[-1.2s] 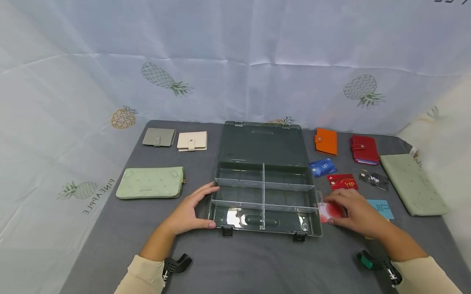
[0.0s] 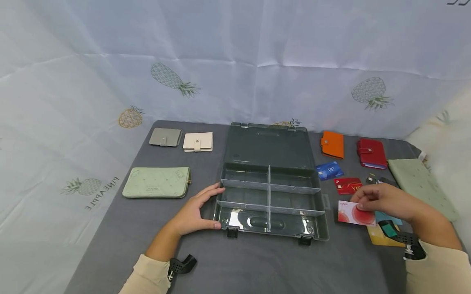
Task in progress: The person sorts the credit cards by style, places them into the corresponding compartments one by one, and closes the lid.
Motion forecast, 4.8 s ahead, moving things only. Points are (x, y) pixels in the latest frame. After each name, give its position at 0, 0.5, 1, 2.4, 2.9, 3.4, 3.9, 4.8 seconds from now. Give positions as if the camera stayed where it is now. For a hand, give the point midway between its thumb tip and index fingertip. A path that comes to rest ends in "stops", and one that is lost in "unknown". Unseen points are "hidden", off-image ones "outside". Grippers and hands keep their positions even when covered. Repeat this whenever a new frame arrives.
pink and white card: (357, 213) (339, 201) (314, 190) (261, 169) (245, 174) (245, 179) stops
right hand: (359, 207) (343, 195) (317, 186) (260, 163) (244, 169) (244, 175) (248, 174) (312, 198)

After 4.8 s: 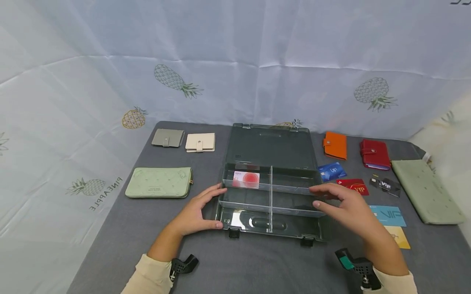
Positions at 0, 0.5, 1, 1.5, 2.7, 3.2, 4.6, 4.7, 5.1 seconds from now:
gold VIP card: (391, 237) (391, 237) (390, 236) (392, 237) (365, 213) (332, 186) (292, 182) stops
right hand: (314, 199) (365, 218) (399, 240) (402, 239) (376, 206) (344, 180) (298, 178) stops

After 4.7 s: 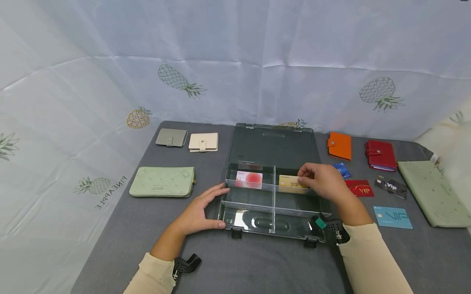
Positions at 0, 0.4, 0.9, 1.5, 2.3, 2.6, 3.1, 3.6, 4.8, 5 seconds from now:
light blue VIP card: (393, 217) (393, 217) (393, 217) (393, 217) (388, 215) (384, 220) (377, 216) (346, 200) (265, 187) (260, 185)
right hand: (301, 180) (302, 181) (323, 182) (376, 202) (392, 217) (391, 215) (382, 209) (349, 194) (266, 181) (259, 178)

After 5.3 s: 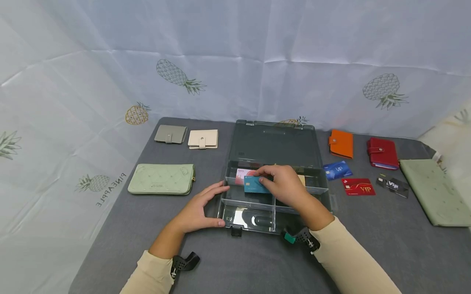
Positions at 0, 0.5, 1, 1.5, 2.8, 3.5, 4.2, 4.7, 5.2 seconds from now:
light blue VIP card: (259, 185) (255, 198) stops
red VIP card: (358, 186) (358, 186) (358, 186) (358, 186) (358, 187) (359, 193) (359, 197) (364, 195) (344, 191)
right hand: (256, 178) (253, 195) (254, 193) (283, 189) (362, 187) (361, 196) (366, 196) (369, 190) (349, 186)

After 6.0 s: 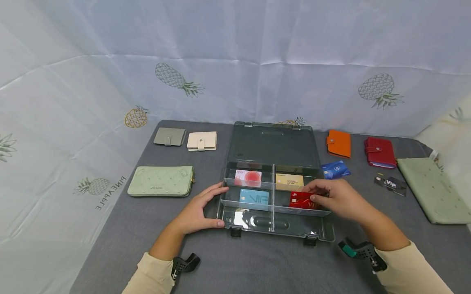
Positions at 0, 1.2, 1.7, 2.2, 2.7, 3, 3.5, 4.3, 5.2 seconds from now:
dark blue VIP card: (336, 170) (336, 170) (336, 170) (335, 169) (336, 171) (338, 173) (342, 176) (316, 182) (253, 216)
right hand: (310, 197) (313, 199) (329, 184) (345, 169) (338, 171) (337, 174) (346, 171) (322, 175) (253, 211)

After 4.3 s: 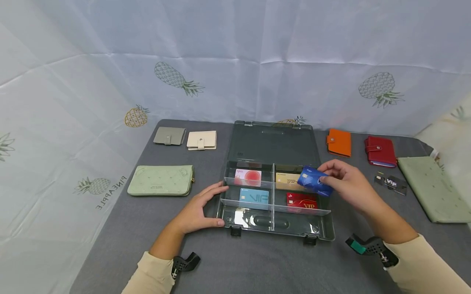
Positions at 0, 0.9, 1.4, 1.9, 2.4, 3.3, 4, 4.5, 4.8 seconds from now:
dark blue VIP card: (316, 181) (252, 215) (238, 220) stops
black VIP card: (390, 183) (390, 183) (390, 183) (390, 183) (390, 183) (390, 182) (383, 186) (354, 188) (319, 215)
right hand: (322, 175) (252, 211) (238, 220) (238, 217) (283, 204) (390, 179) (383, 184) (355, 179) (317, 206)

